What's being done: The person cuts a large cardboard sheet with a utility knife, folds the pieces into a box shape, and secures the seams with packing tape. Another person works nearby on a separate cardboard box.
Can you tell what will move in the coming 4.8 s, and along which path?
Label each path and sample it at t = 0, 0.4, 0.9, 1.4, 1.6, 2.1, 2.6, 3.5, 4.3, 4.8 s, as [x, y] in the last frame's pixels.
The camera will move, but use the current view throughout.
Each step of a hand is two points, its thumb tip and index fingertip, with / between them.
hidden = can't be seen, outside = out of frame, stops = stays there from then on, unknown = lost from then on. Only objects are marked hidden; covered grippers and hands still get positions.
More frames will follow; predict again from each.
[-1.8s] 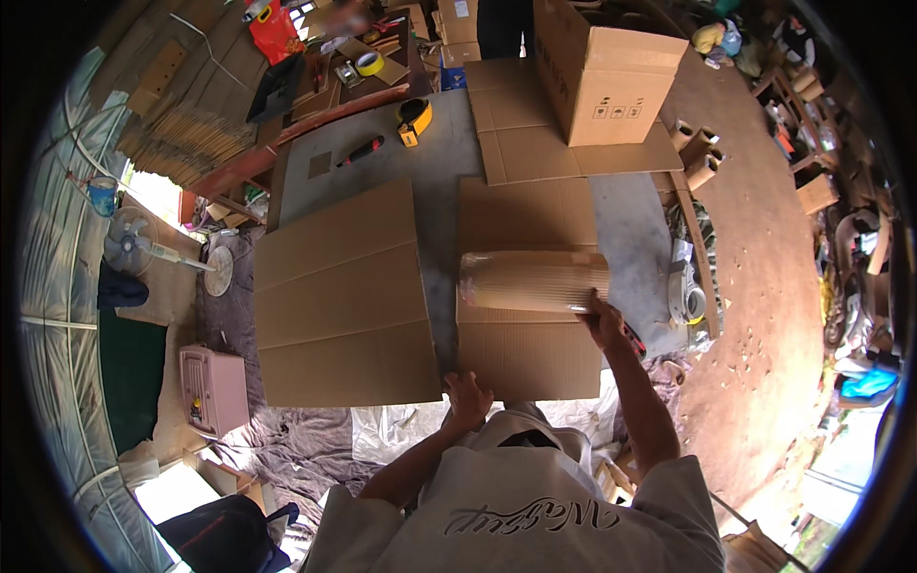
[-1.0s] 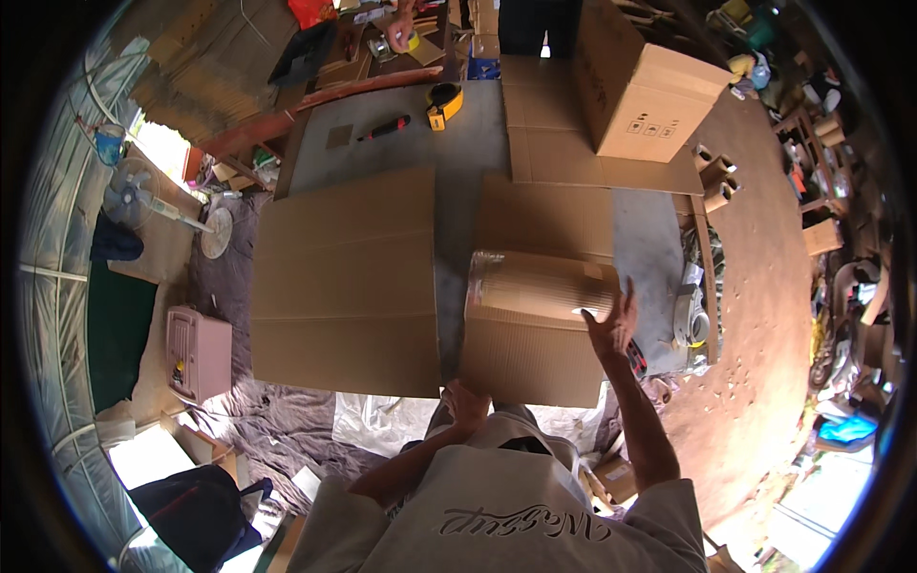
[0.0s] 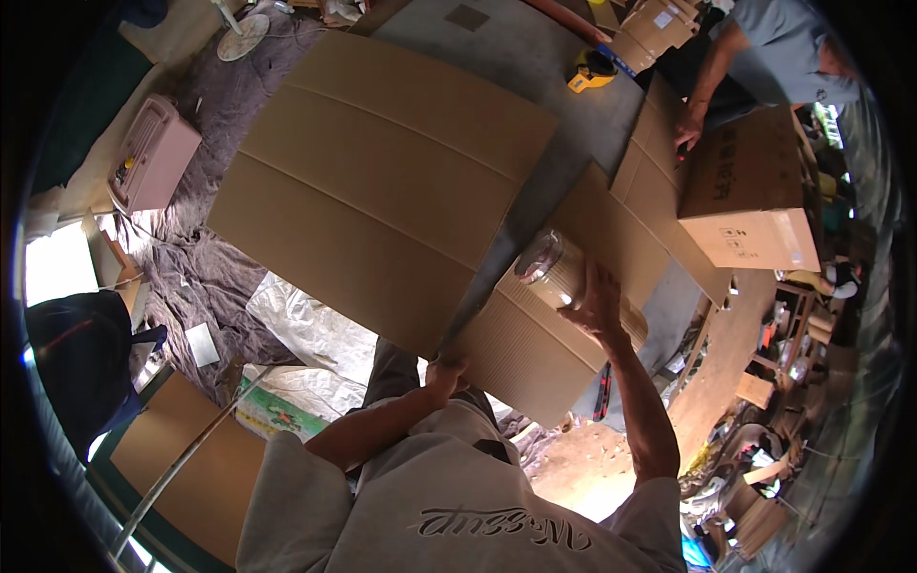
corrugated-cardboard-wrapped cylinder: [579, 288] [580, 289] [586, 285] [588, 291] [583, 304] [581, 320] [571, 332] hidden hidden hidden
narrow creased cardboard wrapper: [569, 298] [570, 301] [601, 285] [588, 275] [587, 277] [588, 284] [580, 292] [579, 332] [579, 327] [579, 335]
left hand: [467, 357]/[462, 358] [489, 368]/[487, 369] [570, 300]/[581, 291] [559, 289]/[572, 271] [550, 316]/[568, 287] [536, 344]/[569, 304] [530, 353]/[559, 311] [559, 335]/[571, 319] stops
right hand: [562, 311]/[590, 255] [557, 315]/[588, 255] [571, 295]/[575, 260] [601, 248]/[614, 227] [604, 247]/[628, 221] [597, 248]/[626, 228] [601, 256]/[617, 226] [577, 348]/[592, 327] [574, 340]/[587, 320] [565, 347]/[594, 329]

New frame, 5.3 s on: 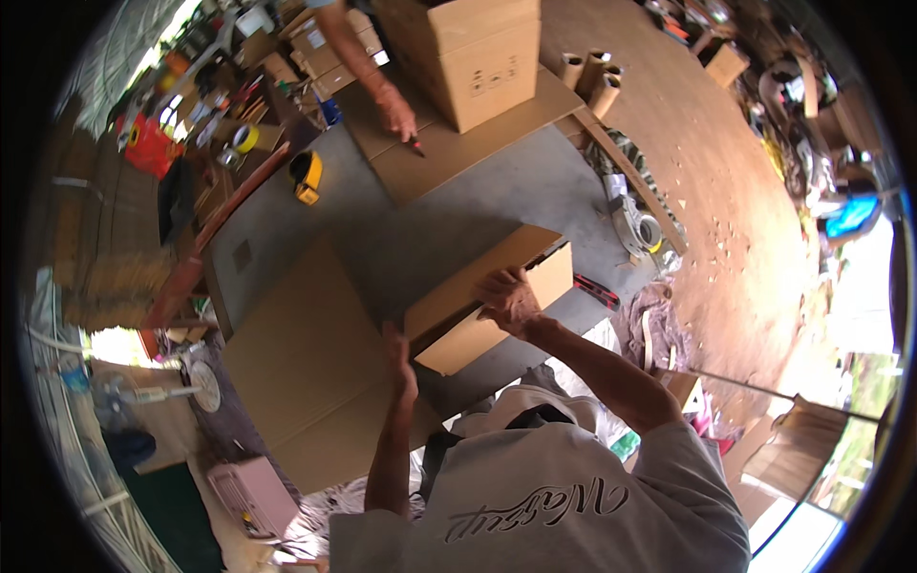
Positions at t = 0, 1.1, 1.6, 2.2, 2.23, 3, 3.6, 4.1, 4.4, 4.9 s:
narrow creased cardboard wrapper: [487, 299] [492, 296] [484, 270] [491, 270] [491, 270] [490, 283] stops
metal tape dispenser with yellow-core roll: [638, 229] [638, 229] [638, 229] [633, 232] [632, 233] [535, 324] [523, 318] [505, 306] [511, 306] [517, 309]
left hand: [404, 336]/[402, 322] [386, 333]/[416, 323] [416, 303]/[391, 284] [449, 292]/[438, 272] [449, 291]/[438, 271] [488, 305]/[478, 294] [498, 285]/[503, 278] [484, 266]/[486, 268] [470, 248]/[472, 254] [475, 259]/[475, 266]
right hand: [483, 319]/[477, 297] [472, 320]/[471, 301] [455, 282]/[457, 273] [608, 240]/[629, 231] [607, 240]/[626, 232] [533, 355]/[527, 334] [521, 346]/[522, 335] [513, 316]/[510, 321] [520, 313]/[518, 321] [528, 321]/[518, 317]

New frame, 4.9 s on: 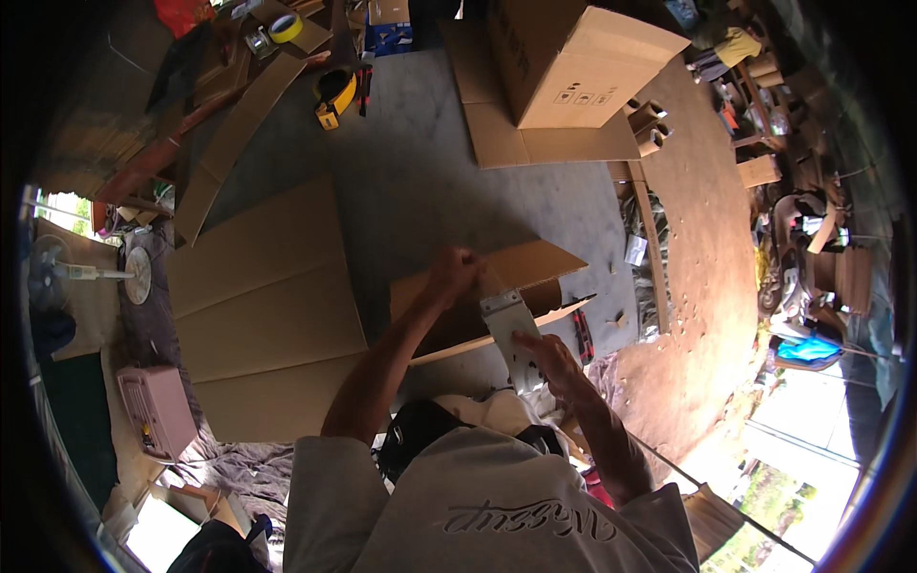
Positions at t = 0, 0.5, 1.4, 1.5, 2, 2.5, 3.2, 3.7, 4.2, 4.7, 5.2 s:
metal tape dispenser with yellow-core roll: [512, 335] [512, 339] [512, 336] [511, 333] [516, 343] [511, 371] [500, 355] [499, 360] [500, 361] [522, 373] [566, 368]
left hand: [483, 264]/[479, 270] [496, 281]/[477, 277] [483, 315]/[493, 283] [474, 333]/[482, 306] [475, 325]/[477, 302] [473, 324]/[476, 301] [477, 323]/[480, 299] [497, 319]/[483, 297] [493, 321]/[481, 298] [497, 311]/[496, 284] [577, 332]/[575, 335]
right hand: [520, 352]/[510, 343] [518, 343]/[510, 354] [520, 332]/[505, 334] [515, 330]/[503, 334] [523, 335]/[508, 342] [518, 374]/[509, 392] [502, 353]/[496, 367] [497, 354]/[492, 368] [490, 354]/[490, 368] [517, 377]/[516, 386] [561, 395]/[569, 379]

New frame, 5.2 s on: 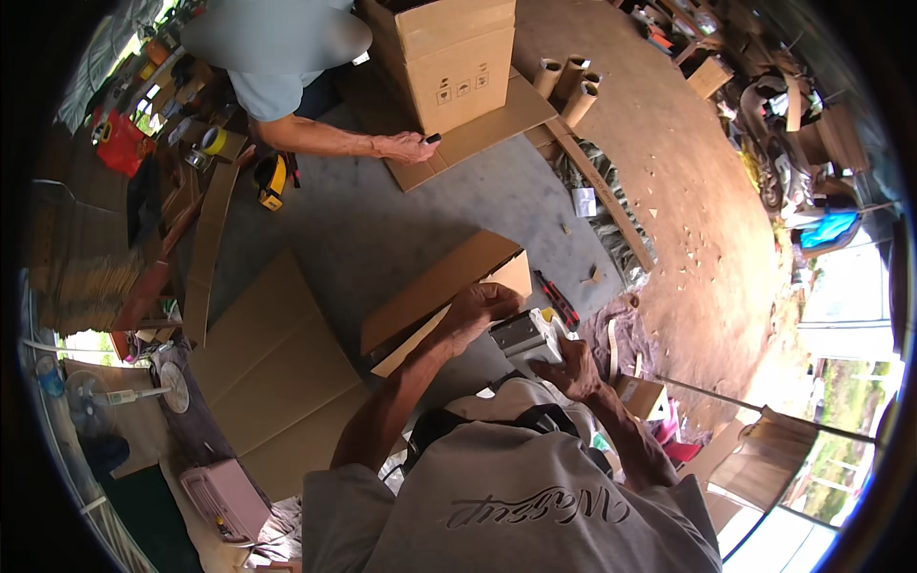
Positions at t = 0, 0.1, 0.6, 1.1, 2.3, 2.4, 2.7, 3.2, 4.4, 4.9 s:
narrow creased cardboard wrapper: [447, 302] [447, 302] [447, 302] [448, 299] [448, 305] [447, 304] [448, 302] [452, 306] [468, 277] [468, 277]
metal tape dispenser with yellow-core roll: [529, 341] [528, 336] [517, 321] [512, 317] [520, 322] [519, 319] [521, 318] [514, 358] [475, 368] [461, 357]
left hand: [518, 302]/[523, 307] [514, 296]/[515, 300] [471, 243]/[466, 245] [461, 259]/[456, 255] [487, 292]/[479, 274] [490, 288]/[478, 274] [505, 284]/[485, 270] [495, 284]/[479, 271] [431, 333]/[449, 319] [425, 311]/[435, 314]
right hand: [531, 368]/[541, 350] [536, 363]/[536, 345] [525, 325]/[522, 339] [517, 323]/[517, 334] [521, 315]/[520, 328] [521, 314]/[518, 325] [514, 310]/[515, 316] [510, 359]/[518, 368] [491, 389]/[489, 375] [470, 362]/[471, 368]

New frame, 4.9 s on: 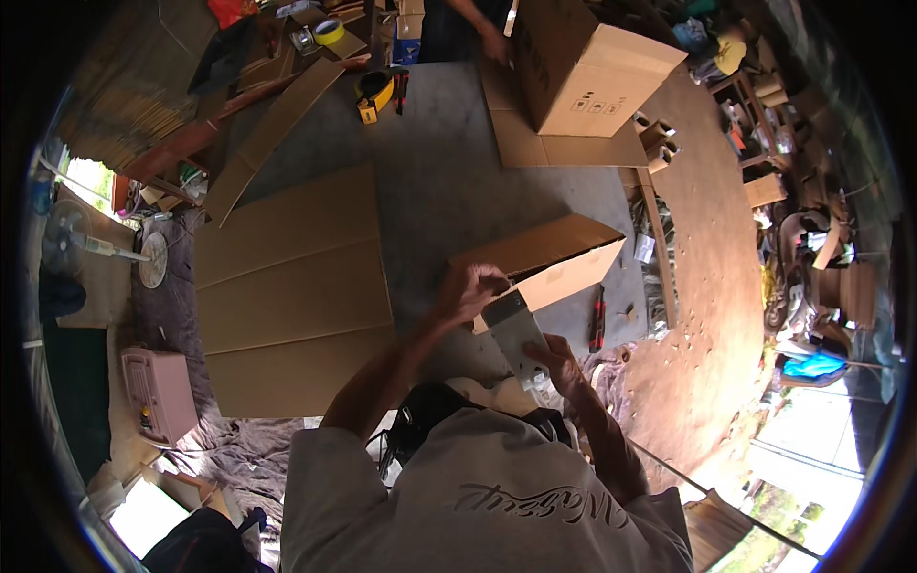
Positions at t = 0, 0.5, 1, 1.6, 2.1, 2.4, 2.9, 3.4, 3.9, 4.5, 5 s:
metal tape dispenser with yellow-core roll: [516, 335] [514, 321] [515, 325] [519, 333] [516, 350] [507, 340] [510, 339] [519, 366] [545, 393] [450, 376] [441, 349]
left hand: [502, 279]/[504, 286] [492, 254]/[486, 250] [476, 271]/[472, 249] [483, 294]/[498, 272] [490, 300]/[504, 270] [491, 302]/[493, 280] [503, 300]/[497, 286] [518, 283]/[503, 263] [544, 357]/[544, 351] [437, 318]/[435, 316] [457, 255]/[459, 253]
right hand: [529, 341]/[516, 349] [559, 343]/[521, 330] [529, 338]/[518, 335] [531, 345]/[529, 338] [521, 350]/[516, 365] [510, 339]/[509, 355] [507, 335]/[511, 344] [519, 370]/[515, 377] [537, 418]/[552, 410] [453, 397]/[449, 388] [423, 359]/[436, 373]

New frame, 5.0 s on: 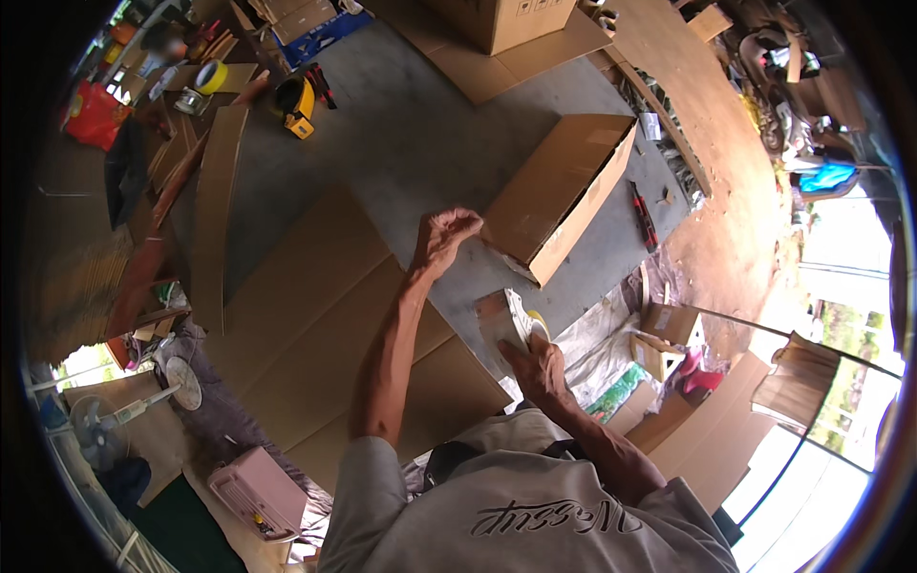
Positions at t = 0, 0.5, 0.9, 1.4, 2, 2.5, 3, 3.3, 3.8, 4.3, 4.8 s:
narrow creased cardboard wrapper: [562, 195] [563, 192] [569, 190] [566, 194] [577, 191] [568, 187] [560, 186] [560, 192] [547, 183] [532, 175] [553, 189]
metal tape dispenser with yellow-core roll: [512, 327] [504, 305] [507, 302] [517, 338] [601, 288] [594, 266] [629, 246] [581, 304] [596, 243] [592, 259] [548, 325]
left hand: [478, 223]/[478, 219] [512, 211]/[512, 203] [527, 203]/[519, 193] [540, 259]/[525, 211] [535, 259]/[529, 201] [530, 255]/[529, 204] [535, 241]/[521, 199] [479, 222]/[477, 235] [474, 214]/[467, 215] [491, 236]/[467, 213] [533, 289]/[529, 275]
right hand: [501, 347]/[519, 352] [485, 325]/[502, 326] [486, 321]/[505, 326] [490, 357]/[508, 360] [579, 305]/[597, 301] [571, 284]/[583, 285] [608, 246]/[617, 257] [605, 295]/[585, 295] [619, 241]/[610, 234] [597, 261]/[581, 277] [552, 354]/[563, 339]

